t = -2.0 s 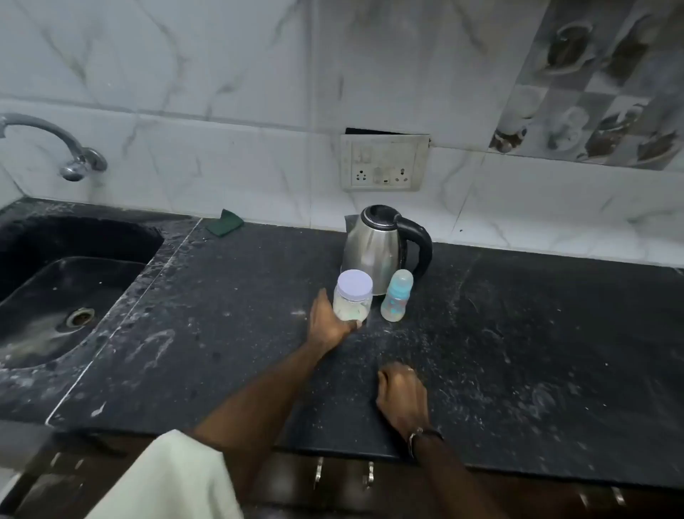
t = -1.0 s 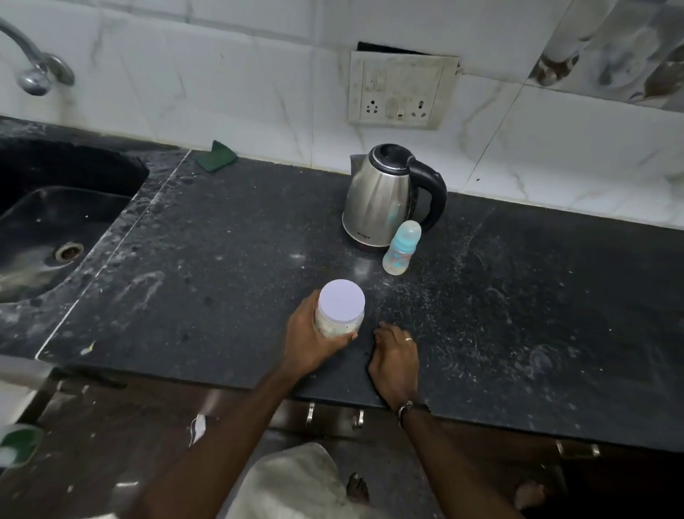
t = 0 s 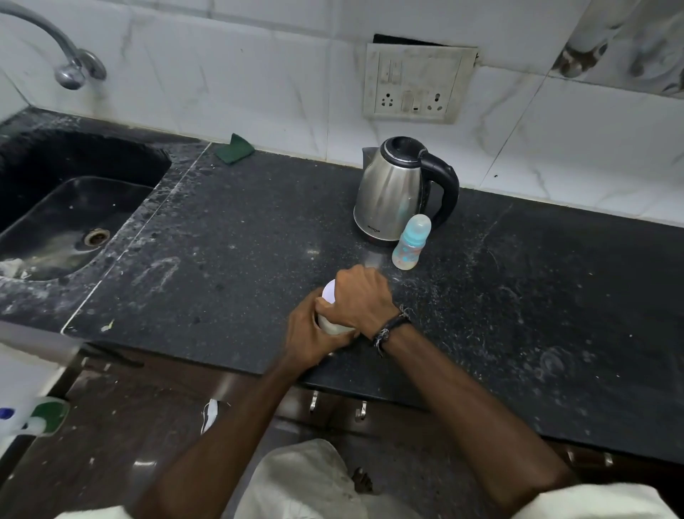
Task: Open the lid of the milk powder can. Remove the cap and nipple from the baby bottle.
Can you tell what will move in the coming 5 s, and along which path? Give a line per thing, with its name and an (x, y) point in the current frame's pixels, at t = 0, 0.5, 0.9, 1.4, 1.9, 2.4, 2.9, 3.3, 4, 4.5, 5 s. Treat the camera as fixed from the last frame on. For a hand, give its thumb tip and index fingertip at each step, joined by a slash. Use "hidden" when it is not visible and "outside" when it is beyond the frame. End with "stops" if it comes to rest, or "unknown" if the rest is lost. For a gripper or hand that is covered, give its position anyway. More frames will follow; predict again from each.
clear milk powder jar: (333, 325) (336, 326) (334, 327) (332, 320) (335, 311) stops
lavender jar lid: (330, 292) (327, 290) (322, 301) (332, 292) (377, 342) stops
clear baby bottle: (406, 255) (406, 255) (406, 255) (406, 255) (406, 255) (406, 255) (405, 257) (415, 315) (416, 325) stops
clear bottle cap: (419, 225) (419, 225) (419, 225) (419, 225) (419, 225) (419, 225) (416, 227) (433, 286) (435, 301) (446, 308) (453, 348)
blue ring with nipple: (414, 238) (414, 238) (414, 238) (414, 238) (414, 238) (414, 238) (411, 239) (426, 298) (425, 310) (424, 319) (427, 317)
left hand: (356, 337)/(336, 298) (353, 339)/(337, 300) (354, 340)/(334, 298) (352, 341)/(333, 297) (352, 337)/(333, 287) (349, 339)/(316, 288) (359, 332)/(304, 283) (401, 317)/(358, 267) (434, 342)/(420, 315) (434, 343)/(421, 313) (432, 344)/(420, 308)
right hand: (315, 295)/(343, 286) (321, 311)/(327, 289) (326, 322)/(322, 290) (348, 317)/(328, 285) (371, 372)/(383, 364) (377, 299)/(397, 281) (406, 243)/(422, 223) (417, 304)/(430, 280) (413, 285)/(442, 311) (442, 327)/(431, 300) (448, 366)/(456, 360)

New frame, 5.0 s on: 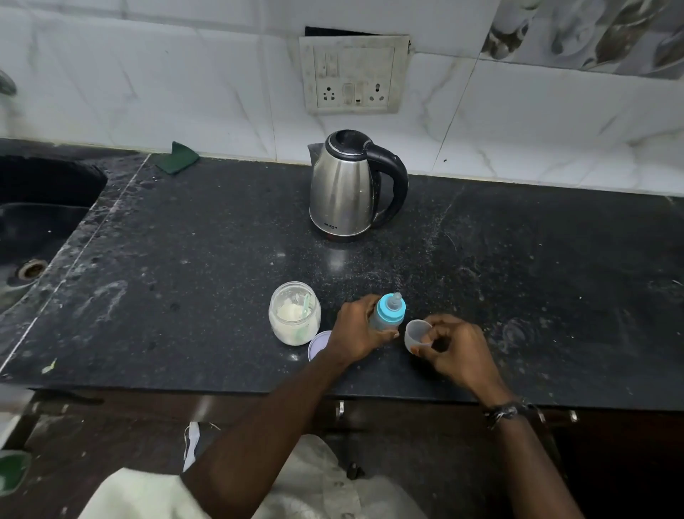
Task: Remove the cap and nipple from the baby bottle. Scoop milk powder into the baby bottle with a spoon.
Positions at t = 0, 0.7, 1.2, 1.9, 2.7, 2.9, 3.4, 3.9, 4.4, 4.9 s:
clear baby bottle: (383, 321) (383, 324) (374, 321) (369, 321) (381, 317) (382, 317) (366, 319) stops
blue ring with nipple: (391, 307) (392, 306) (388, 303) (384, 316) (420, 283) (423, 301) (421, 310) stops
left hand: (398, 333)/(384, 299) (405, 344)/(372, 285) (402, 335)/(386, 306) (394, 330)/(382, 312) (400, 335)/(382, 309) (400, 336)/(382, 310) (405, 343)/(368, 284) (324, 323)/(256, 271) (319, 330)/(285, 289) (321, 334)/(283, 292)
right hand: (415, 353)/(422, 346) (411, 372)/(429, 316) (369, 297)/(403, 300) (381, 317)/(377, 304) (414, 300)/(419, 277) (423, 319)/(424, 301) (422, 331)/(420, 283) (398, 288)/(404, 257) (296, 296)/(290, 290) (307, 297)/(303, 293)

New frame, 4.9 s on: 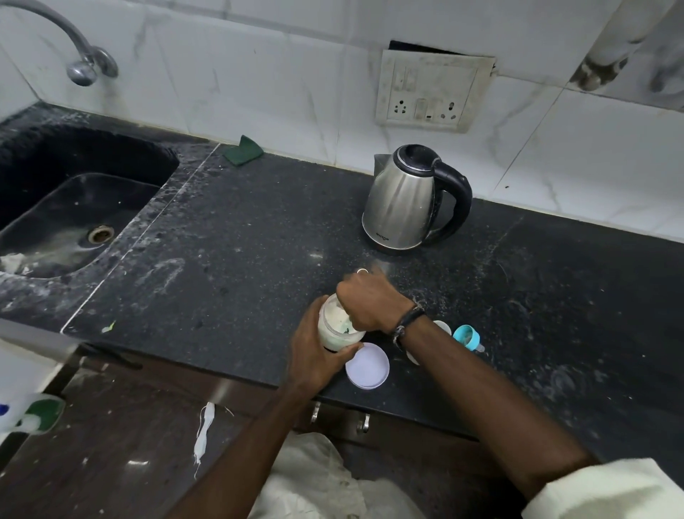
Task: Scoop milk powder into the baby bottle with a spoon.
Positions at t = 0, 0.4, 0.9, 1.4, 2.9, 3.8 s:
clear baby bottle: (440, 330) (440, 330) (440, 330) (440, 330) (456, 349) (447, 349)
small pale green scoop: hidden hidden (342, 308) (349, 307) (449, 331) hidden
left hand: (364, 344)/(332, 295) (364, 343)/(330, 296) (363, 338)/(335, 294) (365, 343)/(327, 295) (437, 357)/(433, 326) (440, 353)/(432, 327)
right hand: (354, 305)/(351, 299) (342, 310)/(352, 301) (345, 310)/(364, 317) (368, 300)/(380, 309) (470, 330)/(479, 340) (443, 335)/(451, 336)

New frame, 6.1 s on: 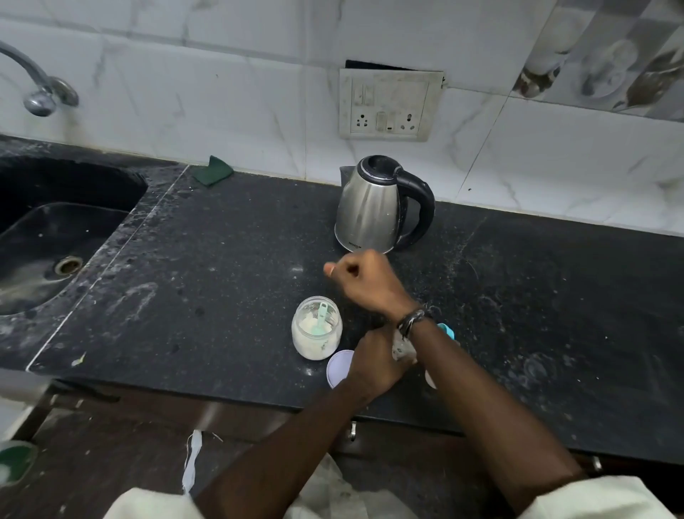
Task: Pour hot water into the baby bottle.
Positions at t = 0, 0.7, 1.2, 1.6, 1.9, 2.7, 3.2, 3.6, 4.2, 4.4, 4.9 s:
steel electric kettle: (372, 207) (372, 207) (376, 215) (396, 246) (432, 253) (460, 276) (467, 283) stops
right hand: (327, 266)/(338, 286) (412, 170)/(413, 198) (421, 185)/(417, 211) (456, 213)/(447, 230) (492, 197)/(487, 212) (477, 213)/(493, 224) (466, 228)/(488, 234) (463, 231)/(487, 234) (455, 238)/(481, 239) stops

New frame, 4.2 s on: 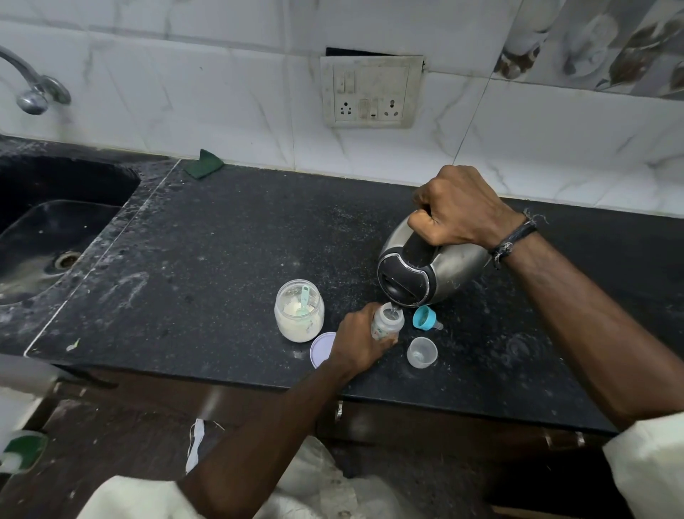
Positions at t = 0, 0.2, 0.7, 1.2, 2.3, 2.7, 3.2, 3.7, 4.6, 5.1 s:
steel electric kettle: (431, 263) (431, 263) (431, 263) (430, 262) (430, 262) (432, 262) (434, 257) (404, 229) (360, 206) (361, 205)
right hand: (422, 215)/(446, 215) (422, 214)/(447, 215) (421, 216)/(446, 216) (420, 216)/(445, 217) (421, 217)/(444, 218) (423, 215)/(448, 216) (440, 203)/(459, 210) (447, 167)/(456, 189) (422, 176)/(413, 192) (422, 177)/(414, 190)

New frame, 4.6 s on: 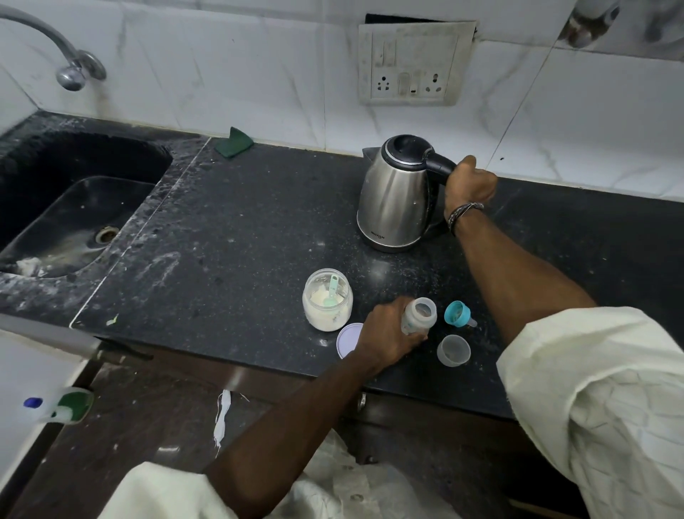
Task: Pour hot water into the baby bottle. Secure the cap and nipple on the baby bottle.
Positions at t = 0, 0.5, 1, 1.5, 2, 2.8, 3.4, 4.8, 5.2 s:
blue ring with nipple: (458, 315) (458, 315) (458, 315) (459, 316) (456, 311) (427, 306) (421, 308) (420, 301) (421, 307)
right hand: (467, 162)/(456, 179) (466, 162)/(456, 177) (522, 192)/(506, 189) (455, 312)/(462, 300) (452, 328)/(460, 310) (432, 323)/(416, 291) (421, 319)/(418, 293) (404, 296)/(434, 294) (413, 314)/(429, 293)

